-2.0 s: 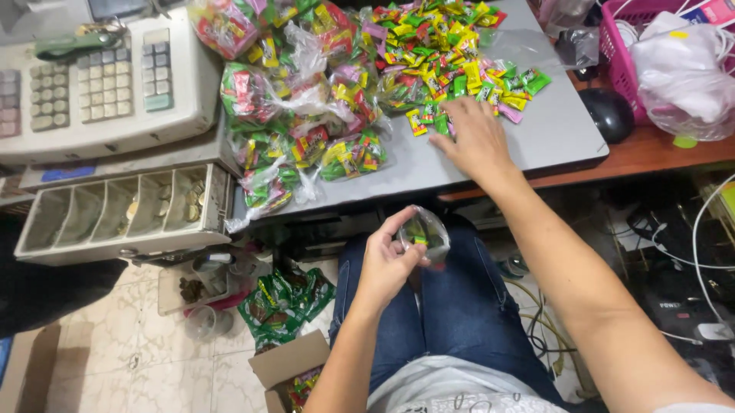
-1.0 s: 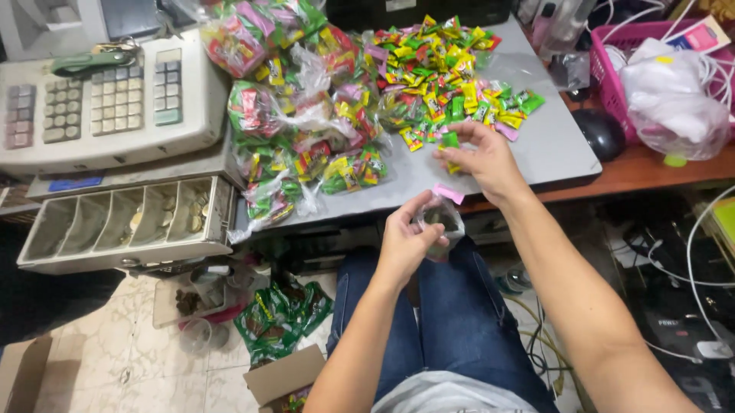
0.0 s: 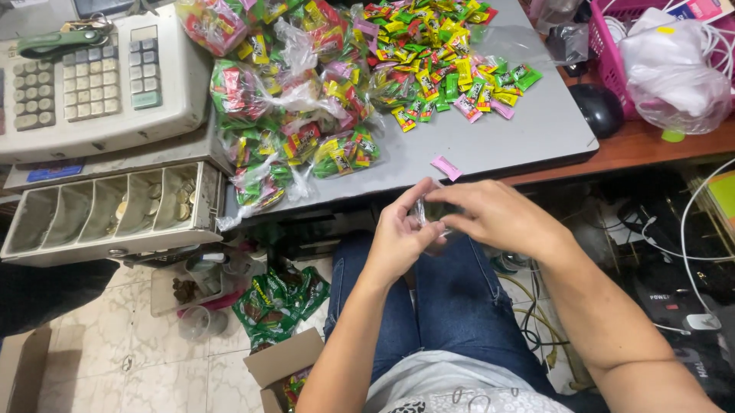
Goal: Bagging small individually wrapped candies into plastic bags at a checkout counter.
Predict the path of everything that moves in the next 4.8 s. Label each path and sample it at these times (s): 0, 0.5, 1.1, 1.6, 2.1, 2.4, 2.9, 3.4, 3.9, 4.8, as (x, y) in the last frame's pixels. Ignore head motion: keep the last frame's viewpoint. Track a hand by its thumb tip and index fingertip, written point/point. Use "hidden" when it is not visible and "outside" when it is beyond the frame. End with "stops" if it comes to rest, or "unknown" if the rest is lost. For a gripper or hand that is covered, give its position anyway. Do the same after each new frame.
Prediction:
small clear plastic bag of candies: (431, 218) (433, 230) (440, 229) (441, 230) (435, 231) (438, 233) (435, 232) (436, 235) (429, 238) (438, 235)
pink wrapped candy: (446, 169) (430, 209) hidden hidden hidden hidden hidden hidden hidden hidden
pink wrapped candy: (467, 109) (467, 109) (467, 109) (467, 109) (467, 109) (467, 109) (436, 201) hidden hidden hidden
pink wrapped candy: (502, 109) (502, 109) (502, 109) (502, 109) (502, 109) (502, 109) (502, 109) (482, 141) hidden hidden
yellow wrapped candy: (483, 100) (483, 100) (461, 161) (443, 212) hidden hidden hidden hidden hidden hidden
yellow and green wrapped candies: hidden hidden hidden hidden hidden hidden (508, 96) (508, 96) (508, 96) (496, 121)
left hand: (443, 225)/(426, 179) (437, 235)/(422, 192) (441, 237)/(428, 195) (444, 234)/(432, 194) (440, 239)/(425, 196) (441, 237)/(425, 199) (439, 238)/(425, 200) (440, 240)/(425, 199) (436, 244)/(426, 201) (443, 244)/(429, 202)
right hand: (442, 213)/(430, 199) (439, 212)/(431, 208) (474, 108)/(468, 104) (449, 201)/(443, 204) (447, 184)/(438, 153) (444, 199)/(437, 153) (451, 204)/(451, 206) (471, 171)/(466, 153) (439, 239)/(427, 232) (467, 122)/(460, 105)

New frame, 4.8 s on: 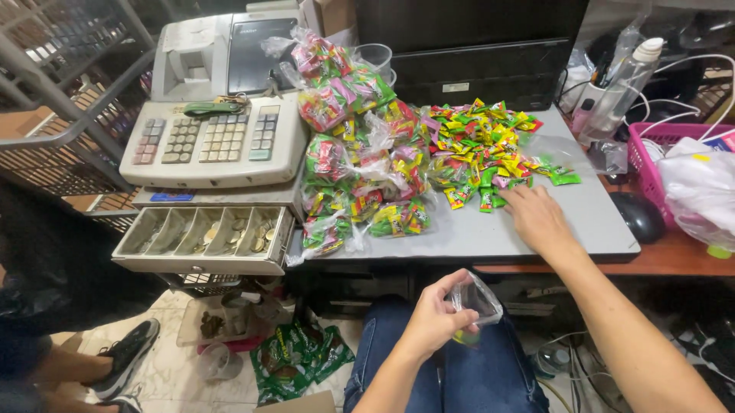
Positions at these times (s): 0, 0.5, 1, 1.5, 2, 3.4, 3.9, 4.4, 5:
yellow and green wrapped candies: (535, 209) (529, 219) (485, 274) hidden hidden hidden hidden hidden hidden
green wrapped candies: (563, 176) (563, 176) (563, 176) (564, 176) hidden (492, 279) hidden hidden hidden
pink wrapped candies: hidden (506, 193) (506, 193) (506, 193) (506, 193) (506, 193) (503, 190) (522, 205) (484, 281)
right hand: (508, 208)/(502, 192) (513, 225)/(518, 217) (467, 282)/(466, 259) (551, 187)/(576, 170) (551, 180)/(530, 171) (482, 295)/(470, 265) (495, 196)/(505, 181) (526, 209)/(524, 192) (482, 282)/(473, 282)

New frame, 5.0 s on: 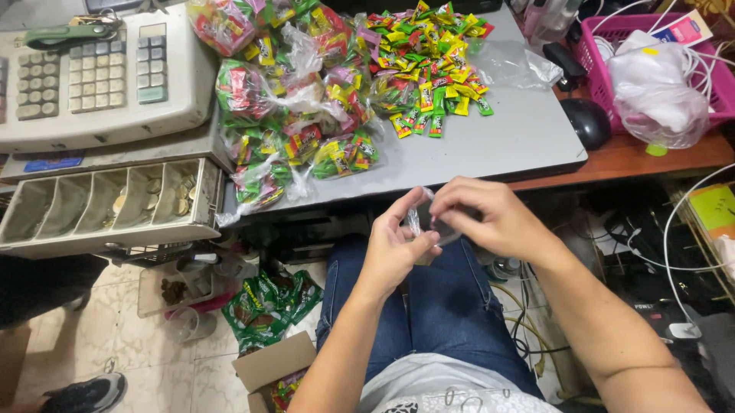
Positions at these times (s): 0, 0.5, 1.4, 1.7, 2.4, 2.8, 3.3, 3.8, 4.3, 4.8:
small clear plastic bag of candies: (431, 227) (434, 254) (375, 249) (378, 230) (414, 259) (412, 271) (416, 263) (434, 238) (462, 195) (545, 49)
clear plastic bag: (511, 65) (511, 65) (511, 65) (511, 65) (511, 65) (511, 65) (511, 65) (511, 65) (516, 70) (622, 94)
left hand: (437, 236)/(420, 192) (413, 232)/(415, 225) (401, 252)/(412, 258) (412, 246)/(419, 256) (405, 250)/(417, 246) (401, 255)/(416, 241) (418, 252)/(412, 254) (437, 236)/(431, 229) (455, 185)/(463, 197) (529, 62)/(538, 52)
right hand: (440, 215)/(431, 217) (437, 246)/(436, 236) (483, 254)/(492, 271) (426, 282)/(426, 283) (428, 247)/(423, 237) (416, 263)/(428, 233) (423, 254)/(421, 249) (441, 228)/(431, 222) (510, 117)/(509, 110) (637, 123)/(646, 115)

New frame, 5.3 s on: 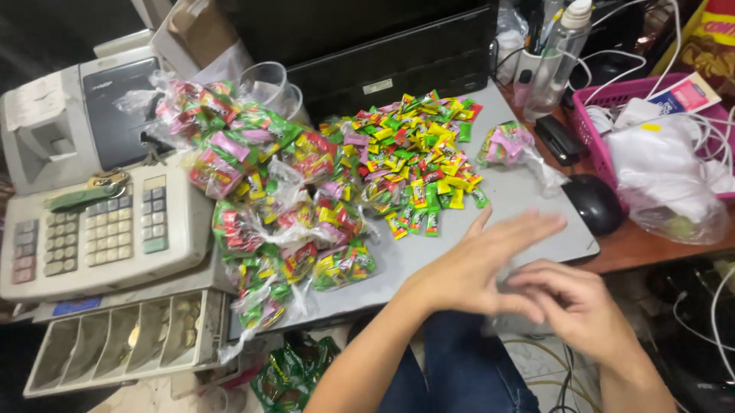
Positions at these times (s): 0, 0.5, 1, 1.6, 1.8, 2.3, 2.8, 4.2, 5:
clear plastic bag: (511, 304) (454, 306) (444, 285) (437, 287) (450, 268) (425, 299) (391, 277) (401, 267) (391, 253)
green wrapped candies: hidden hidden hidden hidden hidden hidden hidden (416, 178) (427, 166)
left hand: (538, 313)/(557, 220) (405, 283)/(404, 285) (371, 285)/(357, 267) (386, 297)/(362, 277) (435, 314)/(408, 293) (417, 316)/(405, 302) (384, 315)/(398, 308) (382, 260)/(385, 233) (383, 255)/(374, 225)
right hand: (528, 294)/(515, 285) (510, 296)/(506, 287) (535, 272)/(547, 245) (488, 276)/(518, 256) (418, 346)/(430, 309) (471, 296)/(469, 300) (478, 148)/(479, 127) (418, 187)/(410, 184) (427, 176)/(419, 171)

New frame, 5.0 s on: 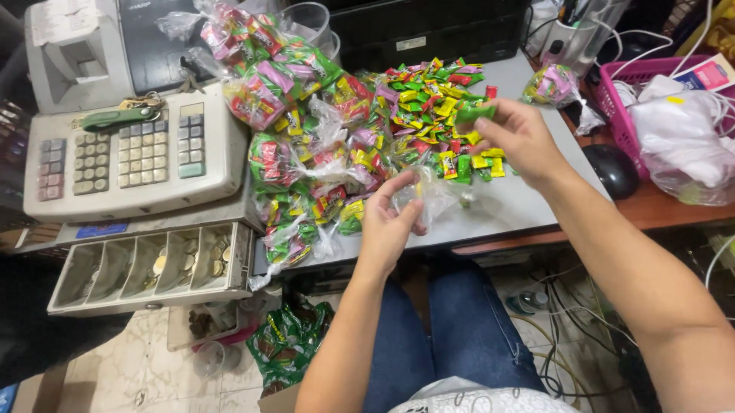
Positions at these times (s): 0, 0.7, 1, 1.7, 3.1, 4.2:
clear plastic bag: (431, 197) (431, 194) (448, 194) (454, 198) (451, 186) (452, 194)
green wrapped candies: (473, 115) (431, 183) (448, 185) hidden hidden hidden
yellow wrapped candy: hidden hidden (483, 140) (450, 178) hidden hidden
yellow wrapped candy: hidden hidden hidden hidden (505, 157) (443, 176)
left hand: (420, 201)/(411, 172) (408, 202)/(420, 166) (423, 196)/(433, 160) (437, 188)/(441, 155) (445, 179)/(458, 139) (441, 183)/(446, 148)
right hand: (472, 125)/(464, 120) (463, 139)/(451, 129) (481, 155)/(484, 139) (457, 173)/(450, 163) (528, 146)/(520, 153) (456, 177)/(443, 155)

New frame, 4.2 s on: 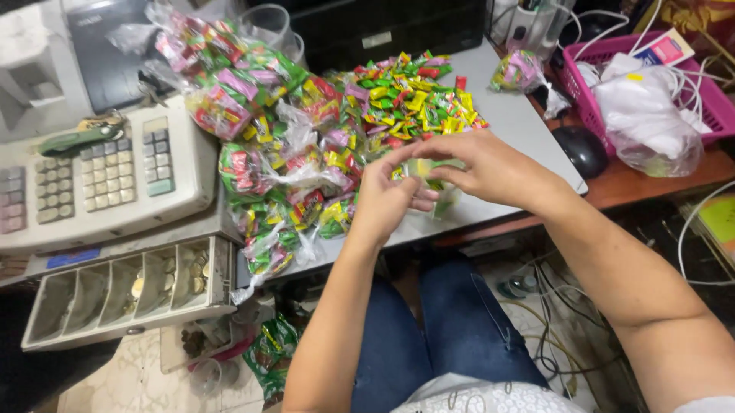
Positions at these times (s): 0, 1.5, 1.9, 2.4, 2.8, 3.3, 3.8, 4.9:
clear plastic bag: (427, 187) (421, 190) (420, 195) (412, 182) (429, 169) (428, 172) (414, 173) (421, 178)
yellow wrapped candy: hidden (411, 142) (402, 156) hidden hidden hidden hidden hidden
yellow wrapped candy: hidden hidden hidden (457, 143) (457, 127) (439, 129) hidden hidden
left hand: (416, 177)/(418, 142) (402, 173)/(398, 145) (402, 175)/(402, 150) (398, 177)/(399, 146) (413, 162)/(421, 122) (415, 155)/(406, 124) (399, 151)/(395, 125) (403, 156)/(405, 122)
right hand: (429, 170)/(413, 150) (407, 156)/(395, 144) (412, 162)/(396, 159) (430, 117)/(428, 104) (467, 132)/(459, 126) (449, 135)/(437, 116) (448, 118)/(428, 81) (430, 155)/(411, 134)

